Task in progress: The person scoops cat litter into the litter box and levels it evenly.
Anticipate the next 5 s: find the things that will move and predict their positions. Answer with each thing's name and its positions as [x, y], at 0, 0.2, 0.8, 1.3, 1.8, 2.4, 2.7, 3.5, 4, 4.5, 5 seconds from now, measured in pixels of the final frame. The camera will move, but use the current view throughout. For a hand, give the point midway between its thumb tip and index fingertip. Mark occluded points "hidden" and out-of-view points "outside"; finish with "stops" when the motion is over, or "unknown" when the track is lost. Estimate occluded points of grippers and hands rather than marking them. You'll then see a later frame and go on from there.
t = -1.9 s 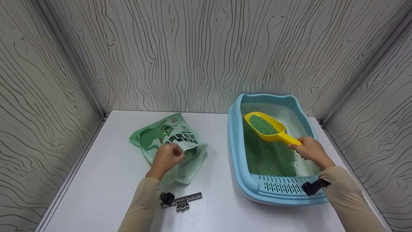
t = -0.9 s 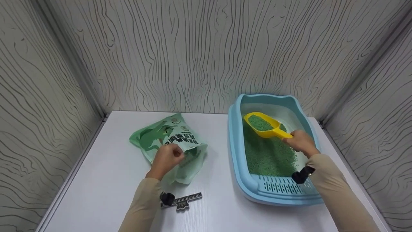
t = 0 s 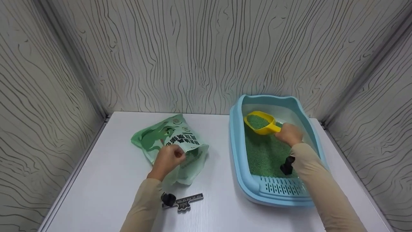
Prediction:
yellow plastic scoop: [264, 125] [263, 124] [262, 127] [263, 130] [263, 132] [264, 140] [266, 143] [270, 152] [272, 156] [272, 141] [271, 132]
right hand: [284, 140] [282, 139] [283, 140] [285, 143] [287, 146] [290, 152] [293, 155] [299, 161] [302, 164] [300, 153] [298, 146]

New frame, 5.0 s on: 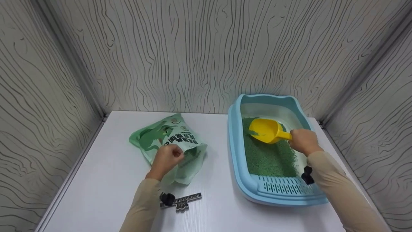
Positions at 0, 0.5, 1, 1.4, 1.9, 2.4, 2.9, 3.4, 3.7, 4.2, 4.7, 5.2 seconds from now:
yellow plastic scoop: [270, 131] [277, 132] [277, 133] [273, 136] [270, 139] [271, 140] [274, 139] [275, 139] [275, 137] [269, 136] [249, 146] [229, 162]
left hand: [187, 160] [187, 160] [187, 160] [187, 161] [180, 163] [162, 171] [161, 177] [163, 175] [164, 175] [163, 175] [164, 176] [171, 184]
right hand: [296, 146] [304, 146] [305, 150] [299, 155] [296, 160] [297, 163] [300, 165] [303, 165] [304, 163] [300, 162] [281, 168] [262, 178]

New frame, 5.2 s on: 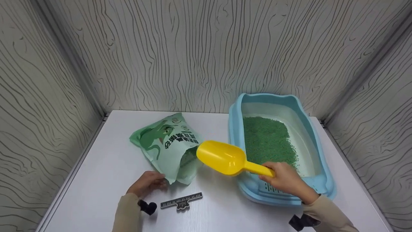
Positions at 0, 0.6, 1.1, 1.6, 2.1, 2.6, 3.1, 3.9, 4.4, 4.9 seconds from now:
yellow plastic scoop: [230, 161] [216, 176] [211, 178] [206, 177] [202, 177] [197, 177] [192, 175] [186, 169] [185, 166] [184, 163]
right hand: [264, 178] [248, 191] [241, 193] [235, 194] [230, 191] [222, 192] [215, 190] [203, 182] [197, 182] [194, 182]

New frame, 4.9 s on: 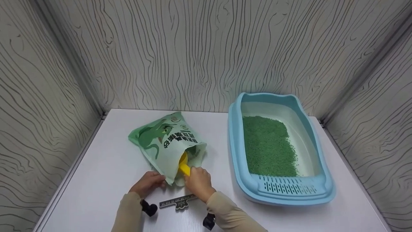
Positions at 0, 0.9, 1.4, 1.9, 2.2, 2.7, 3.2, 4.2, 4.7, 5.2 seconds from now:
yellow plastic scoop: [183, 163] [186, 163] [186, 163] [187, 163] [188, 163] [190, 164] [193, 164] [199, 163] [202, 165] [206, 166]
right hand: [193, 181] [200, 185] [200, 184] [201, 183] [202, 183] [206, 185] [212, 186] [225, 184] [231, 185] [236, 186]

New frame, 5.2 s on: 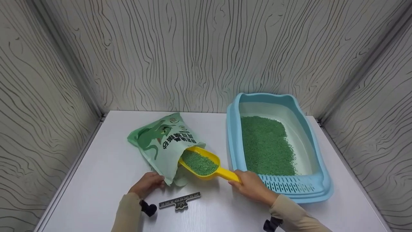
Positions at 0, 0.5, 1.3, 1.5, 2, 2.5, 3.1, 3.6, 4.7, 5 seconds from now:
yellow plastic scoop: [205, 166] [210, 167] [219, 165] [220, 164] [228, 158] [237, 154] [246, 150] [255, 147] [278, 142] [283, 143]
right hand: [235, 185] [241, 187] [253, 185] [255, 185] [262, 180] [270, 177] [278, 173] [286, 173] [305, 171] [307, 170]

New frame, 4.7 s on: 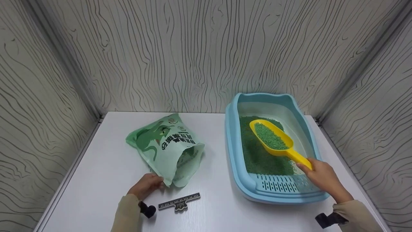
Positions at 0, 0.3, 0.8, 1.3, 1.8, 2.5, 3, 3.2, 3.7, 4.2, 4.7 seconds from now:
yellow plastic scoop: [277, 142] [282, 142] [287, 144] [290, 148] [293, 148] [292, 148] [297, 152] [297, 155] [297, 157] [296, 152] [294, 148]
right hand: [304, 171] [306, 170] [309, 171] [309, 173] [310, 169] [305, 160] [311, 163] [310, 165] [307, 158] [309, 156] [304, 159]

